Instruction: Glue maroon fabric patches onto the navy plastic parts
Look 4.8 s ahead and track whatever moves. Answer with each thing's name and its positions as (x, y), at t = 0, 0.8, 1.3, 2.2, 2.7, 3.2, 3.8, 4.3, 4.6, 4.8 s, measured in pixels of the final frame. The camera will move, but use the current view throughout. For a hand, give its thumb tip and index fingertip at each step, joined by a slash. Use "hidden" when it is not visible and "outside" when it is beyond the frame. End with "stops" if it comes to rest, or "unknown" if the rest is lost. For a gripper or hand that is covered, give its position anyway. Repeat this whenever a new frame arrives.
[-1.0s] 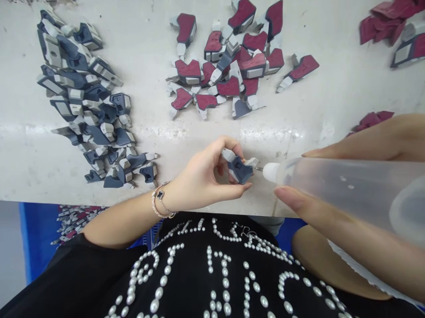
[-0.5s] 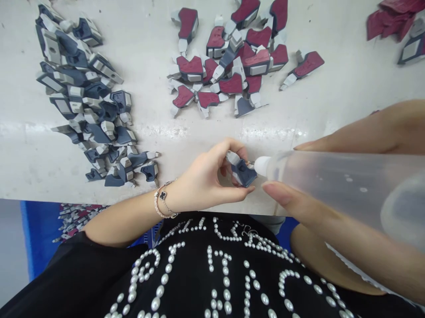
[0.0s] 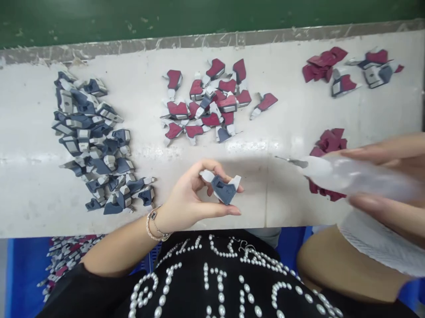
clear plastic glue bottle: (365, 179) (255, 160) stops
navy and gray plastic part: (222, 188) (231, 193) (231, 190) (233, 186) (232, 184) (226, 180) (232, 188) (235, 189) stops
maroon fabric patch: hidden hidden hidden (320, 160) (243, 202) (253, 296) outside (252, 219) (237, 195) (239, 194)
left hand: (236, 216)/(221, 181) (240, 206)/(228, 190) (240, 202)/(228, 188) (239, 199)/(232, 184) (236, 197)/(231, 175) (234, 197)/(224, 161) (238, 203)/(232, 174) (243, 208)/(232, 191) (243, 204)/(235, 192) (245, 206)/(236, 193)
right hand: (327, 188)/(344, 163) (319, 154)/(322, 154) (313, 155)/(313, 153) (316, 160)/(326, 165) (249, 196)/(248, 198) (254, 279)/(233, 276) outside (260, 230)/(259, 227) (243, 197)/(250, 201) (245, 197)/(253, 202)

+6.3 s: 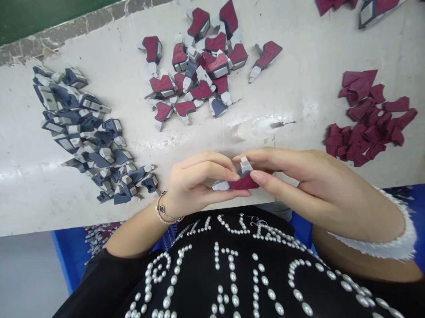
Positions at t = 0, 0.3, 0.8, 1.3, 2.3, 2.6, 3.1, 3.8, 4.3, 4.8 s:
clear plastic glue bottle: (258, 128) (258, 128) (258, 128) (258, 128) (258, 128) (258, 128) (258, 128) (258, 128) (248, 132) hidden
navy and gray plastic part: (242, 175) (244, 176) (240, 172) (235, 177) (233, 177) (232, 184) (229, 180) (177, 108) hidden hidden
maroon fabric patch: (243, 183) (244, 186) (240, 179) (238, 183) hidden hidden hidden (176, 104) hidden hidden
left hand: (252, 202)/(238, 182) (252, 204)/(238, 185) (247, 196)/(234, 180) (248, 188)/(229, 179) (248, 189)/(223, 185) (247, 198)/(227, 192) (242, 193)/(224, 187) (192, 107)/(179, 126) (90, 69)/(74, 62) (167, 106)/(150, 58)
right hand: (252, 172)/(242, 178) (253, 176)/(250, 183) (250, 180)/(230, 165) (262, 184)/(224, 168) (247, 181)/(221, 173) (246, 194)/(218, 178) (243, 189)/(217, 173) (270, 165)/(264, 145) (241, 135)/(237, 121) unknown

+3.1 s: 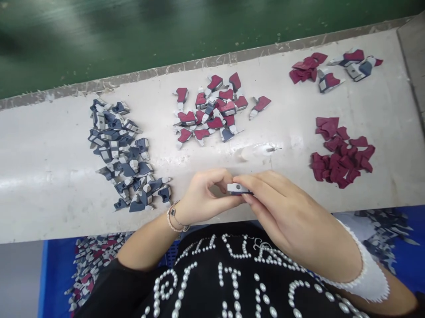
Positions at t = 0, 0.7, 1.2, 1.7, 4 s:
navy and gray plastic part: (238, 188) (200, 133) hidden hidden (197, 118)
maroon fabric patch: hidden (199, 131) hidden hidden (197, 117)
navy and gray plastic part: hidden hidden hidden (186, 132) (242, 185)
left hand: (248, 200)/(234, 196) (213, 134)/(200, 146) (138, 104)/(127, 98) (195, 132)/(188, 103) (254, 201)/(246, 180)
right hand: (249, 196)/(229, 182) (269, 178)/(263, 164) (246, 156)/(242, 145) unknown

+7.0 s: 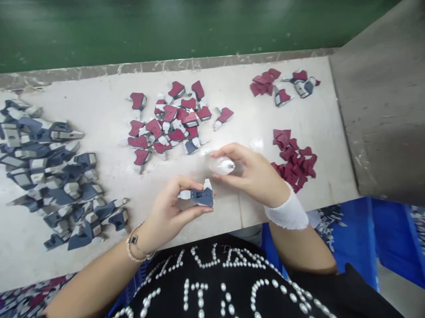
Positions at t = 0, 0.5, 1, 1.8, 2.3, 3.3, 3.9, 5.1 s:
navy and gray plastic part: (201, 195) (208, 204) (204, 196) (203, 194) (206, 195) (207, 203) stops
maroon fabric patch: hidden (278, 140) (275, 162) (209, 211) (206, 203) (207, 210) (207, 211) (210, 207)
left hand: (212, 210)/(202, 192) (219, 217)/(208, 203) (213, 207)/(203, 193) (211, 203)/(198, 197) (215, 211)/(203, 200) (216, 223)/(203, 213) (215, 224)/(200, 213) (213, 209)/(200, 203)
right hand: (218, 176)/(215, 157) (276, 141)/(276, 139) (275, 160)/(274, 161) (214, 206)/(216, 210) (212, 199)/(219, 205) (210, 209)/(201, 198) (215, 211)/(204, 200) (222, 206)/(202, 198)

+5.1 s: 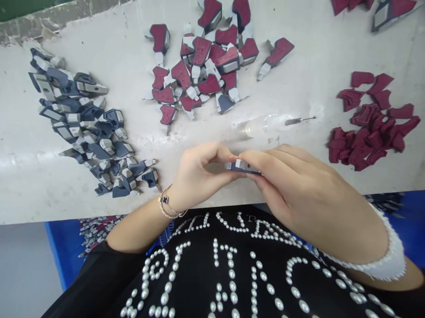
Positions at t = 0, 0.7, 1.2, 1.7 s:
navy and gray plastic part: (244, 167) (242, 163) (249, 176) (256, 173)
maroon fabric patch: (247, 173) (245, 169) (242, 171) (256, 181)
left hand: (250, 175)/(234, 167) (256, 182)/(236, 170) (231, 191)/(263, 162) (255, 190)/(259, 158)

